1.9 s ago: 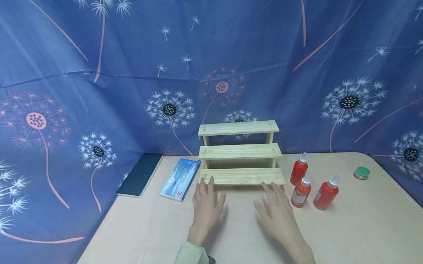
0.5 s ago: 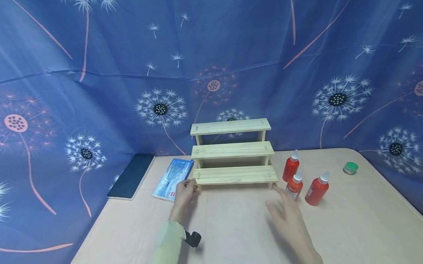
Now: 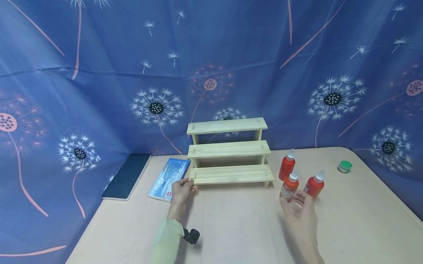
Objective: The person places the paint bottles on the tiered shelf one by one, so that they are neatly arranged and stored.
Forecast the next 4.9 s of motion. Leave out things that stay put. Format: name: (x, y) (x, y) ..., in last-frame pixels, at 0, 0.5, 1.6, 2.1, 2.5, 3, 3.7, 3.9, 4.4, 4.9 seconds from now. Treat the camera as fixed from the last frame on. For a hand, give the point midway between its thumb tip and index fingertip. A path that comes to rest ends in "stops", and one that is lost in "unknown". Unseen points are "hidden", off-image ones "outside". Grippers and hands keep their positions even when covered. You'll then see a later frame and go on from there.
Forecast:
red paint bottle with white nozzle: (290, 188) (290, 188) (290, 186) (287, 185) (278, 176) (268, 160) (259, 135) (258, 127) (253, 116) (252, 112)
right hand: (296, 197) (303, 195) (295, 186) (292, 184) (284, 174) (272, 155) (263, 129) (262, 121) (257, 109) (255, 105)

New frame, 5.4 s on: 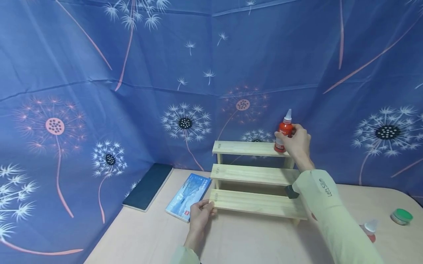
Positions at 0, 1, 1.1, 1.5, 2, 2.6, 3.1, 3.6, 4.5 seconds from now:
red paint bottle with white nozzle: (368, 233) (368, 233) (368, 233) (368, 233) (368, 233) (368, 233) (368, 233) (368, 233) (360, 237)
right hand: (289, 128) (296, 146) (296, 152) (300, 177) (312, 207) (331, 227) (356, 244) (380, 248) (368, 231)

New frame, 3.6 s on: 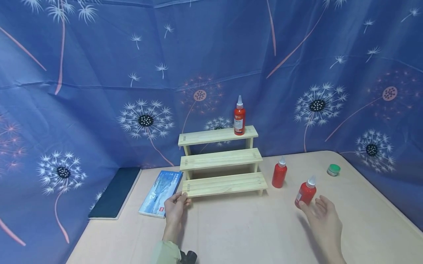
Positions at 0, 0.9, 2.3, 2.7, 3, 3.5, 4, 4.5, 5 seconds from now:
red paint bottle with white nozzle: (305, 194) (303, 194) (240, 157) (230, 148) (224, 137) (218, 127) (216, 124) stops
right hand: (321, 199) (312, 189) (243, 150) (232, 141) (226, 130) (221, 121) (219, 117) stops

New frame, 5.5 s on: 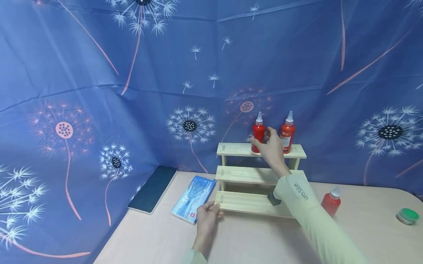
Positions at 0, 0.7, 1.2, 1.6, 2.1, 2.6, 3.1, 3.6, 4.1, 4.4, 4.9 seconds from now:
right hand: (266, 132) (278, 159) (288, 189) (301, 209) (324, 217) (351, 215) (351, 209) (341, 202) (339, 201) (341, 199) (334, 199)

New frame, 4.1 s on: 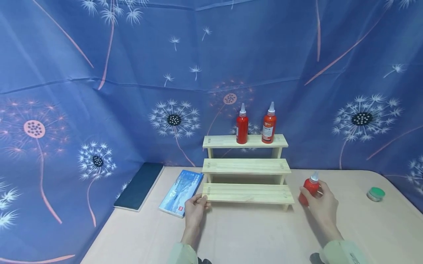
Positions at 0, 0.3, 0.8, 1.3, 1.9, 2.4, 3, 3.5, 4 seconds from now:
red paint bottle with white nozzle: (309, 190) (311, 188) (308, 191) (293, 189) (274, 181) (254, 170) (237, 154) (227, 143) (222, 134)
right hand: (317, 185) (318, 184) (311, 185) (296, 181) (278, 172) (258, 162) (239, 148) (229, 136) (225, 127)

